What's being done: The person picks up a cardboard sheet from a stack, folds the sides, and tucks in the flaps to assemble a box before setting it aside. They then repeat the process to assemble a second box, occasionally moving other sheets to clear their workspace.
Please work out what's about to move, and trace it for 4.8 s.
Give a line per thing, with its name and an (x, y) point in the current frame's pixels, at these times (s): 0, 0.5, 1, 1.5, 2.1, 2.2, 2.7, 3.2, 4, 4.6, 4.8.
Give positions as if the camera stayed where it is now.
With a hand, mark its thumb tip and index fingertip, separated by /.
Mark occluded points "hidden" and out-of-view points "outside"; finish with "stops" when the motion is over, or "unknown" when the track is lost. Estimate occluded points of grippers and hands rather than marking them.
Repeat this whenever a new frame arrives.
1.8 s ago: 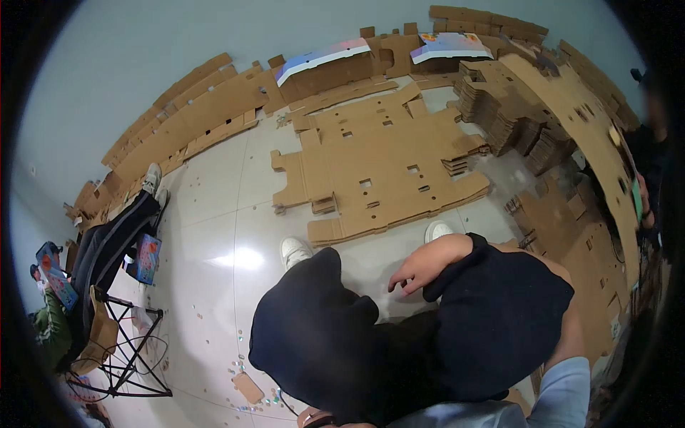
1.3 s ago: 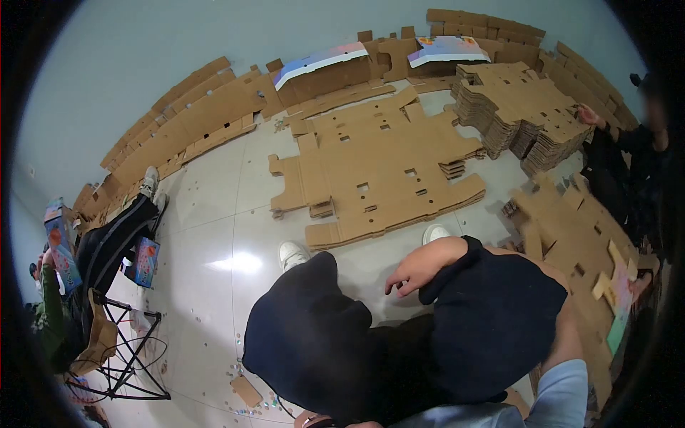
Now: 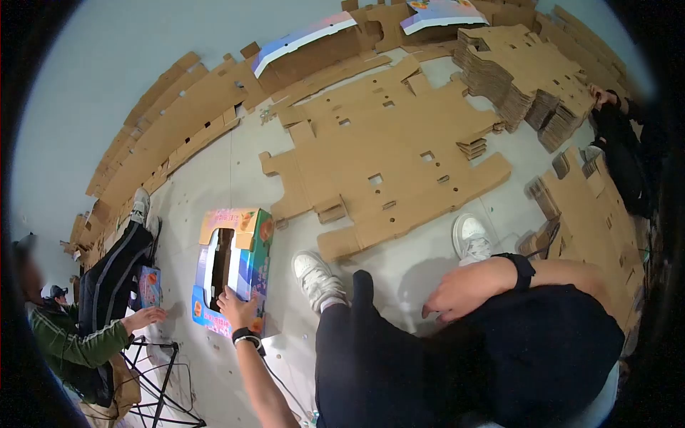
colorful peach-print cardboard box: (232, 272) (216, 265) (385, 159) (413, 273) (415, 284) (414, 281) (416, 264) (419, 264) (440, 207) (416, 256) (406, 249)
left hand: (255, 301)/(224, 288) (244, 298)/(203, 284) (386, 243)/(345, 178) (412, 326)/(387, 262) (408, 333)/(382, 271) (407, 334)/(382, 270) (410, 329)/(395, 264) (414, 326)/(401, 265) (439, 281)/(384, 220) (432, 266)/(412, 274) (407, 243)/(396, 260)
right hand: (441, 321)/(428, 313) (427, 275)/(414, 267) (461, 167)/(435, 157) (478, 248)/(478, 242) (477, 261)/(477, 257) (476, 264)/(473, 259) (499, 276)/(484, 266) (506, 273)/(495, 262) (460, 266)/(425, 230) (476, 276)/(430, 249) (474, 251)/(442, 235)

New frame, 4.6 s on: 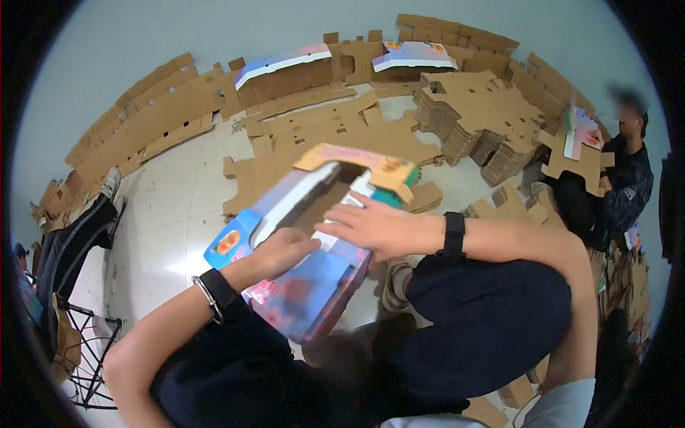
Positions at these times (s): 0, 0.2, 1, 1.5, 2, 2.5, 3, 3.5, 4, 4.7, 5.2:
colorful peach-print cardboard box: (312, 233) (304, 225) (297, 253) (317, 278) (313, 280) (313, 279) (309, 275) (302, 274) (302, 268) (229, 222) (216, 165)
left hand: (323, 242)/(312, 253) (306, 222)/(301, 240) (294, 239)/(285, 257) (303, 249)/(300, 260) (294, 239)/(289, 253) (294, 239)/(290, 250) (291, 236)/(284, 255) (289, 237)/(286, 260) (282, 226)/(282, 252) (215, 178)/(232, 187) (214, 142)/(221, 137)
right hand: (370, 264)/(320, 225) (361, 235)/(327, 212) (315, 281)/(325, 265) (310, 293)/(320, 286) (299, 271)/(309, 276) (301, 268)/(310, 276) (301, 271)/(311, 275) (302, 275)/(307, 276) (291, 250)/(314, 257) (311, 231)/(278, 185) (286, 230)/(252, 209)

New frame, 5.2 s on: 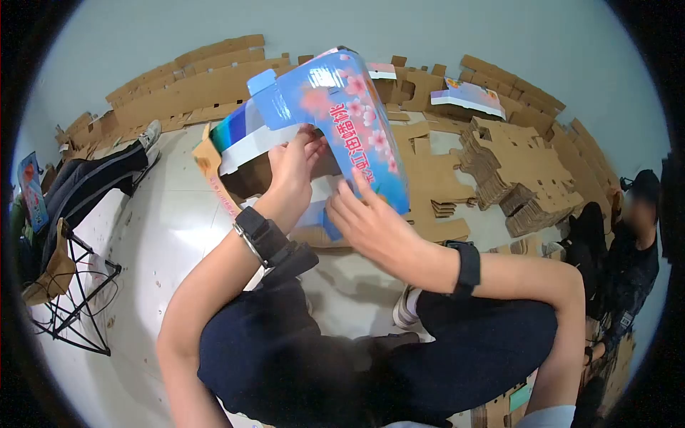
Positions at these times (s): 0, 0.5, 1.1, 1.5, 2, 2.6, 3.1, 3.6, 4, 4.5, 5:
colorful peach-print cardboard box: (305, 150) (308, 161) (352, 185) (336, 93) (382, 147) (385, 188) (379, 188) (387, 176) (390, 140) (383, 162) (390, 159)
left hand: (307, 128)/(313, 127) (306, 143)/(312, 141) (357, 220)/(347, 194) (365, 129)/(336, 99) (396, 176)/(378, 158) (326, 165)/(324, 158) (371, 209)/(361, 202) (368, 192)/(366, 194) (373, 160)/(366, 166) (409, 147)/(413, 139) (425, 190)/(429, 183)
right hand: (354, 226)/(331, 199) (363, 223)/(339, 211) (417, 234)/(419, 192) (519, 187)/(514, 130) (431, 158)/(433, 147) (373, 232)/(374, 221) (359, 227)/(368, 227) (369, 203)/(373, 208) (387, 189)/(387, 198) (421, 190)/(422, 189) (397, 206)/(392, 204)

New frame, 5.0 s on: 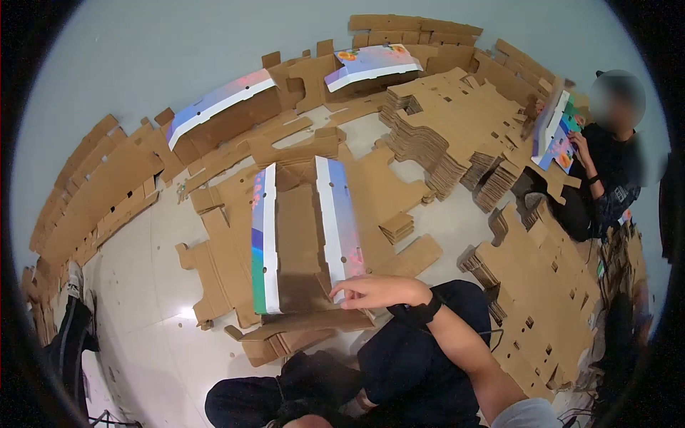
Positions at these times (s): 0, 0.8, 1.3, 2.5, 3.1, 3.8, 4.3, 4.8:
colorful peach-print cardboard box: (304, 238) (309, 238) (316, 235) (342, 166) (315, 229) (306, 239) stops
colorful peach-print cardboard box: hidden hidden hidden hidden hidden (150, 347) (155, 338) (148, 329)
left hand: outside (245, 410)/(235, 397) (280, 301)/(251, 278) (144, 305)/(149, 294) (244, 322)/(236, 310) (160, 374)/(132, 360) (177, 368)/(148, 355) (177, 374)/(140, 358)
right hand: (343, 307)/(335, 297) (332, 376)/(326, 347) (323, 293)/(331, 285) (380, 216)/(370, 197) (326, 309)/(327, 310) (311, 334)/(319, 349) (315, 318)/(295, 299) (322, 335)/(302, 307)

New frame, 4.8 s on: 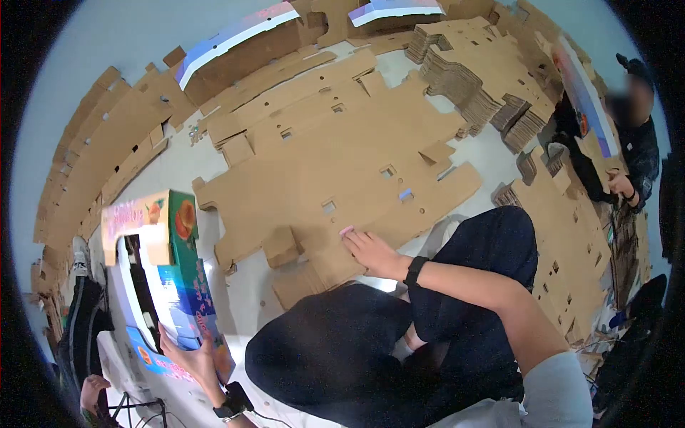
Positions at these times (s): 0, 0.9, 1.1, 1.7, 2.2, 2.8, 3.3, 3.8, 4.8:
colorful peach-print cardboard box: (166, 284) (364, 87) (446, 69) (358, 129) (369, 149) (394, 151) (388, 195) (364, 160) (370, 150)
left hand: (203, 335)/(158, 324) (330, 255)/(257, 172) (372, 199)/(301, 138) (349, 202)/(296, 189) (383, 236)/(346, 199) (386, 241)/(350, 202) (343, 245)/(319, 225) (360, 235)/(343, 228) (342, 212)/(340, 224)
right hand: (366, 270)/(346, 238) (361, 276)/(351, 242) (358, 276)/(347, 242) (405, 278)/(389, 265) (445, 171)/(431, 151) (451, 176)/(440, 159) (450, 397)/(397, 394) (388, 225)/(385, 224) (387, 247)/(383, 237)

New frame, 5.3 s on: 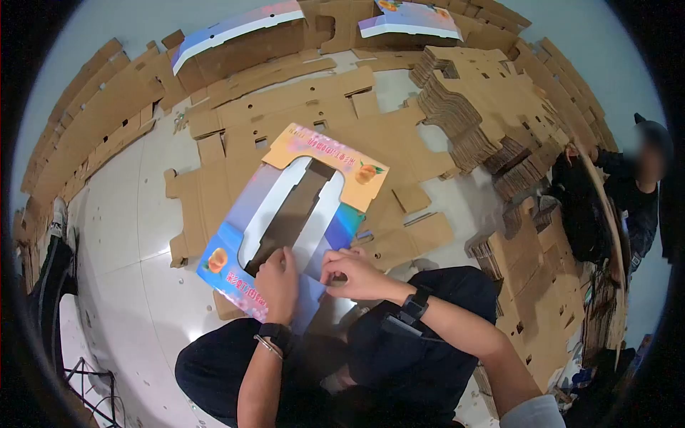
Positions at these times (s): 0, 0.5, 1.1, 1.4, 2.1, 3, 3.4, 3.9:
colorful peach-print cardboard box: (294, 223) (292, 226) (292, 228) (294, 227) (294, 227) (295, 225) (295, 228) (309, 236)
left hand: (287, 250)/(284, 255) (289, 248)/(286, 256) (293, 251)/(288, 253) (297, 252)/(291, 257) (298, 257)/(285, 249) (298, 261)/(286, 253) (312, 255)/(300, 254) (337, 263)/(326, 262)
right hand: (328, 292)/(329, 285) (328, 294)/(326, 284) (325, 298)/(326, 291) (324, 302)/(325, 293) (317, 306)/(318, 294) (333, 258)/(355, 269) (366, 210)/(379, 211) (379, 196)/(387, 202)

